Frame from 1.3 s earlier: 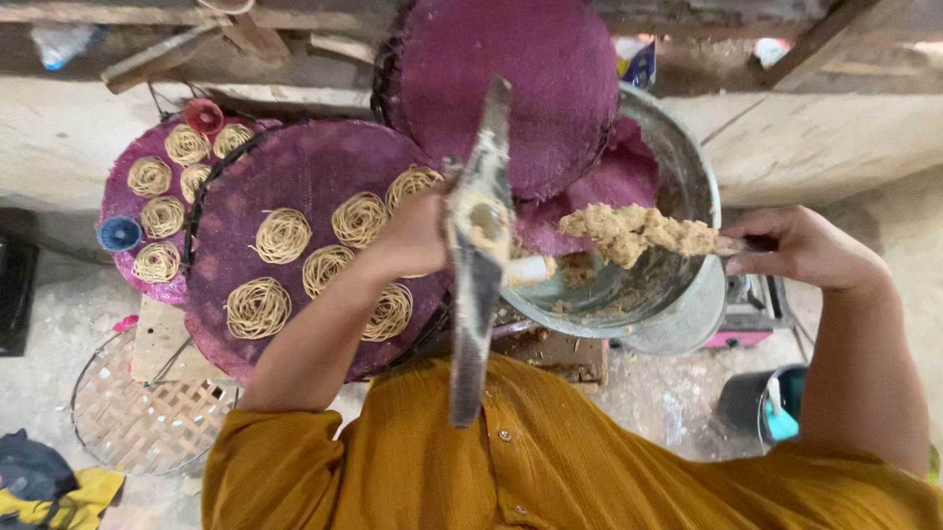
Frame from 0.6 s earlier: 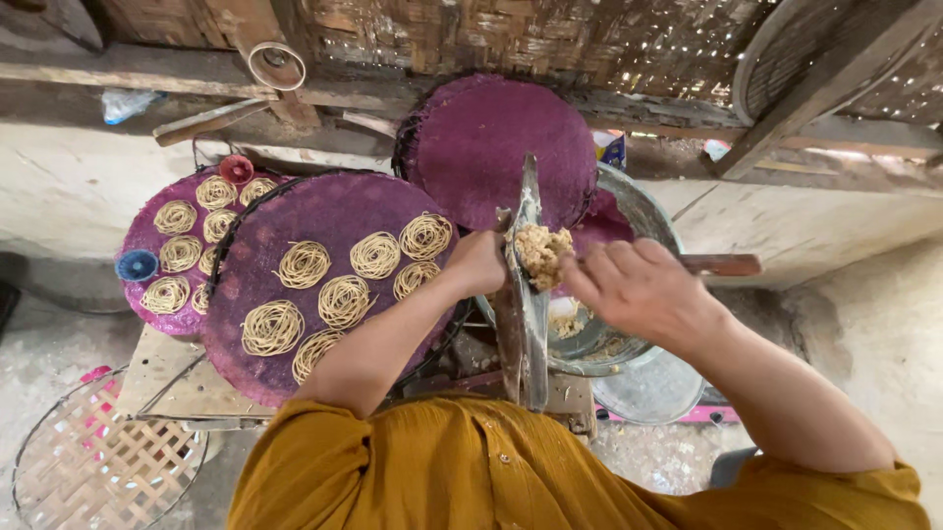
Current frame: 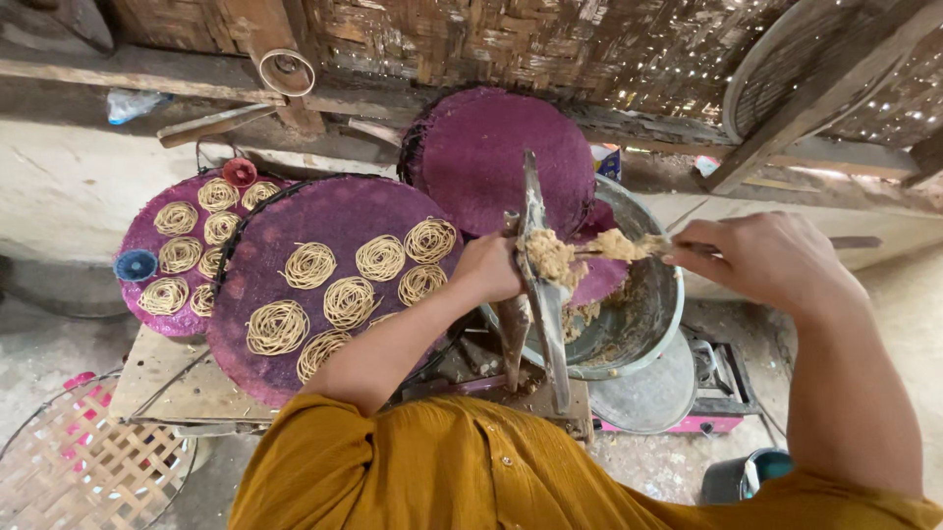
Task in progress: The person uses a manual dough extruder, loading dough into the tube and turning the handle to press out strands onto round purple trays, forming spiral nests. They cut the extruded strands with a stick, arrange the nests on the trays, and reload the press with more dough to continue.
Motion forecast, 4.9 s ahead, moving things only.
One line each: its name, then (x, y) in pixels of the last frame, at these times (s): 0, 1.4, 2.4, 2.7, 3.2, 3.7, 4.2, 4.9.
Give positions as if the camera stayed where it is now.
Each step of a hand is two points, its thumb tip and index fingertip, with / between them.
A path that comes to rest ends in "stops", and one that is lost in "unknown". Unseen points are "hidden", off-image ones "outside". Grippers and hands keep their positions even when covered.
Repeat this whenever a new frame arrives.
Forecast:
dough press barrel with dark wooden handles: (538, 265) (524, 248) (529, 244) (549, 239) (536, 237) (540, 243) (503, 236) (431, 298)
wooden-handled press plunger with white piston: (513, 324) (514, 321) (509, 315) (534, 314) (530, 314) (524, 320) (524, 323) (556, 301)
wooden dough spatula: (707, 247) (717, 264) (693, 270) (584, 268) (599, 302) (592, 319) (634, 309) (507, 301)
left hand: (519, 275)/(518, 264) (520, 258)/(508, 245) (515, 257)/(513, 243) (534, 256)/(532, 251) (527, 254)/(527, 238) (531, 254)/(532, 235) (531, 259)/(543, 222) (461, 317)/(478, 289)
right hand: (673, 262)/(681, 243) (680, 261)/(700, 253) (664, 269)/(669, 260) (602, 288)/(606, 284) (611, 314)/(621, 308) (607, 326)/(613, 321) (636, 324)/(640, 317) (619, 312)/(530, 289)

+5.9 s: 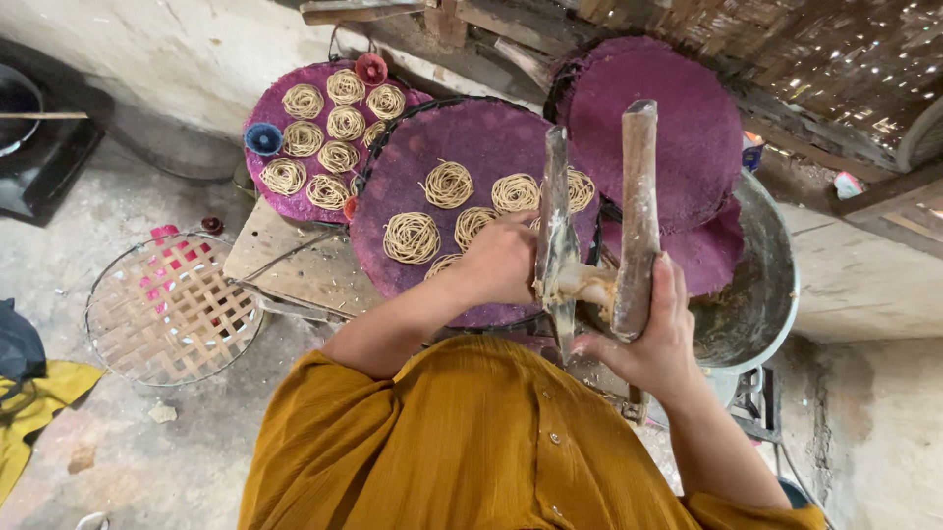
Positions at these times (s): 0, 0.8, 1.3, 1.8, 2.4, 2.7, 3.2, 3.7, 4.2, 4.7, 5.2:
dough press barrel with dark wooden handles: (553, 265) (282, 302) (360, 322) (368, 339) (394, 325) (411, 324) (448, 259) (479, 206) (508, 170) (486, 186) (496, 178)
wooden-handled press plunger with white piston: (634, 265) (167, 295) (239, 285) (251, 305) (268, 279) (282, 267) (290, 241) (536, 184) (600, 134) (523, 150) (543, 153)
large round purple tray with black rim: (471, 211) (481, 217) (486, 226) (477, 204) (461, 192) stops
spiral noodle nest: (448, 184) (448, 184) (448, 184) (448, 184) (448, 184) (449, 224) (630, 242) hidden hidden hidden hidden
left hand: (552, 284)/(547, 266) (288, 281)/(279, 238) (302, 289)/(294, 244) (303, 291)/(292, 245) (311, 269)/(295, 225) (317, 254)/(301, 209) (330, 240)/(312, 188) (485, 222)/(480, 193) (460, 35)/outside (367, 1)/(419, 4) (367, 5)/(408, 17)
right hand: (568, 352)/(666, 259) (578, 305)/(586, 273) (579, 184)/(599, 165) (549, 148)/(578, 123) (467, 214)/(477, 195) (445, 247)/(457, 225) (646, 245)/(660, 232) (584, 273)/(530, 245) (644, 184)/(551, 224) (597, 203)/(551, 221) (623, 232)/(604, 246)

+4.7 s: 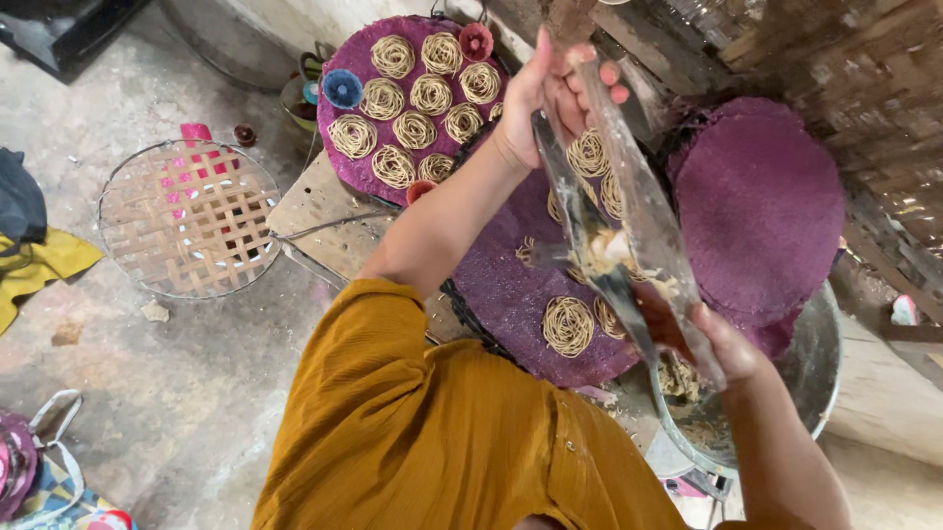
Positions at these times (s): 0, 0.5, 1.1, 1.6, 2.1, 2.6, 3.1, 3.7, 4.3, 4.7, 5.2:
dough press barrel with dark wooden handles: (589, 250) (601, 242) (587, 247) (608, 247) (556, 312) (560, 307) (545, 311) (558, 235) (493, 176) (494, 182) (494, 213)
wooden-handled press plunger with white piston: (645, 228) (663, 237) (639, 242) (670, 237) (601, 303) (609, 310) (589, 315) (603, 224) (540, 180) (542, 187) (535, 231)
left hand: (539, 13)/(599, 39) (542, 24)/(586, 56) (551, 53)/(580, 85) (576, 15)/(665, 36) (488, 116)/(565, 88) (480, 126)/(564, 94) (473, 146)/(548, 126) (489, 21)/(535, 58) outside/(441, 11) outside/(420, 28) (385, 43)/(459, 22)
right hand: (703, 310)/(629, 288) (709, 335)/(670, 326) (675, 331)/(649, 330) (700, 343)/(643, 319) (659, 380)/(617, 377) (675, 396)/(645, 385) (643, 395)/(621, 387) (666, 308)/(619, 320) (611, 252)/(595, 275) (613, 258)/(602, 242) (592, 288)/(581, 275)

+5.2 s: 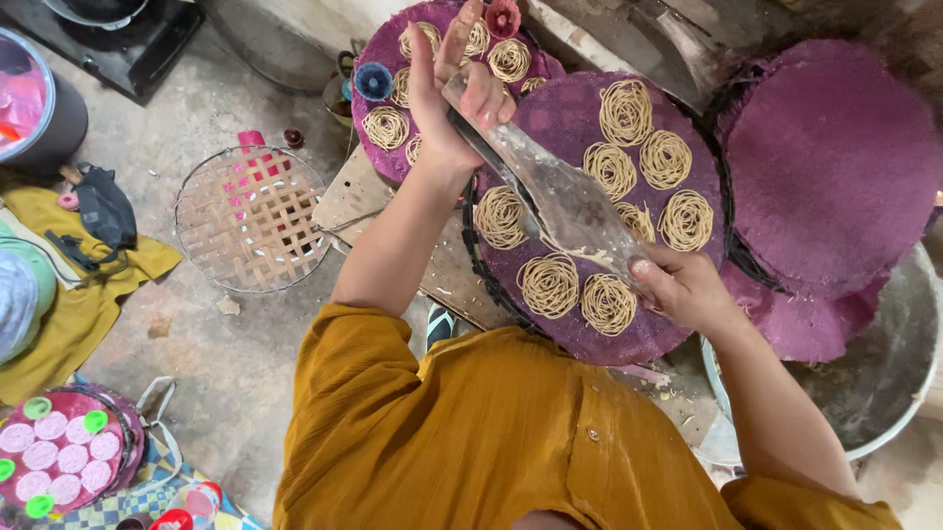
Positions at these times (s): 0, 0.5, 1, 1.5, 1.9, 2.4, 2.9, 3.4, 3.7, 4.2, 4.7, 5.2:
dough press barrel with dark wooden handles: (523, 191) (593, 192) (784, 309) (896, 447) (815, 379) (741, 314) (759, 321) (783, 309) (769, 292) (748, 273) (738, 291) (741, 288)
wooden-handled press plunger with white piston: (567, 206) (633, 179) (844, 305) (898, 510) (899, 461) (901, 383) (893, 381) (917, 372) (906, 363) (881, 330) (868, 340) (870, 338)
wooden dough spatula: hidden hidden hidden hidden hidden hidden hidden hidden hidden (815, 415) (834, 456) (827, 412)
left hand: (402, 28)/outside outside (762, 297)/(749, 287) (846, 429)/(851, 415) (802, 399)/(840, 359) (786, 350)/(810, 322) (790, 333)/(810, 311) (817, 339)/(843, 308) (802, 335)/(834, 299) (787, 316)/(816, 280) (776, 325)/(812, 294) (778, 325)/(815, 292)
right hand: (633, 263)/(622, 250) (689, 262)/(651, 263) (892, 341)/(848, 294) outside unknown

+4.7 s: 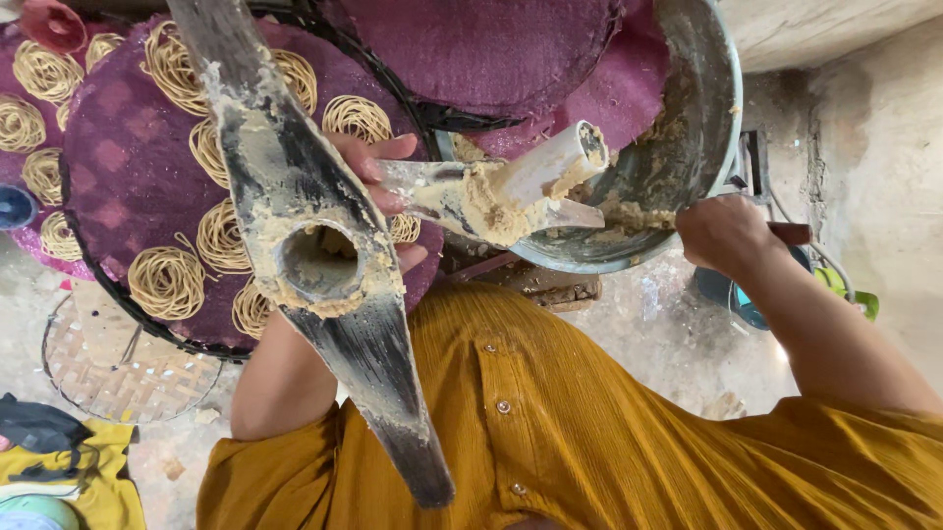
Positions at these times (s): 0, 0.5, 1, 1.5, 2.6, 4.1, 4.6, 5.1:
dough press barrel with dark wooden handles: (320, 262) (339, 243) (365, 232) (373, 236) (385, 245) (408, 237) (414, 244) (430, 247)
wooden-handled press plunger with white piston: (508, 194) (518, 184) (539, 184) (546, 192) (537, 199) (546, 199) (548, 206) (558, 210)
wooden dough spatula: (693, 224) (674, 181) (704, 156) (705, 161) (697, 161) (667, 171) (683, 168) (672, 179)
left hand: (424, 240)/(394, 206) (436, 230)/(412, 190) (451, 222)/(432, 178) (455, 231)/(439, 184) (460, 237)/(445, 190) (458, 237)/(458, 168) (442, 217)/(459, 160) (439, 200)/(466, 153)
right hand: (701, 236)/(703, 238) (675, 177)/(686, 186) (681, 148)/(685, 150) (679, 161)/(677, 166) (678, 159)/(694, 170) (659, 182)/(646, 164) (681, 172)/(682, 177) (670, 186)/(674, 186)

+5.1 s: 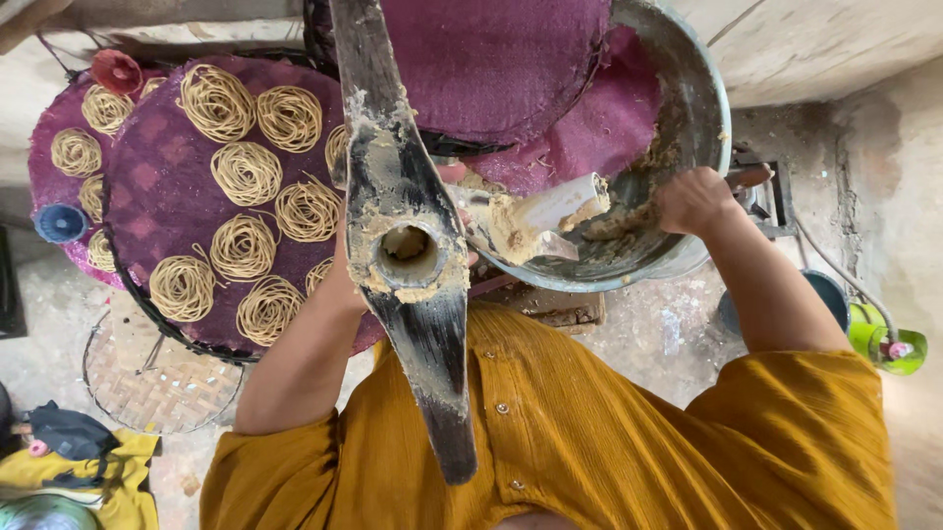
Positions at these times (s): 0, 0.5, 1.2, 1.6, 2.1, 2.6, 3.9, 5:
dough press barrel with dark wooden handles: (407, 253) (463, 207) (450, 210) (423, 182) (438, 203) (430, 211) (497, 208) (515, 170)
wooden-handled press plunger with white piston: (528, 221) (541, 177) (538, 181) (531, 157) (537, 175) (531, 182) (463, 258) (502, 251)
wooden dough spatula: (670, 203) (684, 189) (650, 238) (657, 238) (624, 238) (599, 237) (735, 224) (694, 196)
left hand: (413, 209)/(443, 170) (488, 213)/(485, 183) (468, 220)/(461, 186) (452, 200)/(437, 149) (461, 205)/(451, 173) (459, 230)/(449, 158) (476, 228)/(478, 189) (499, 185)/(488, 162)
right hand: (668, 210)/(673, 210) (683, 191)/(698, 203) (636, 238)/(633, 239) (659, 231)/(649, 235) (627, 238)/(619, 242) (589, 237)/(584, 237) (616, 256)/(605, 195) (569, 236)/(570, 205)

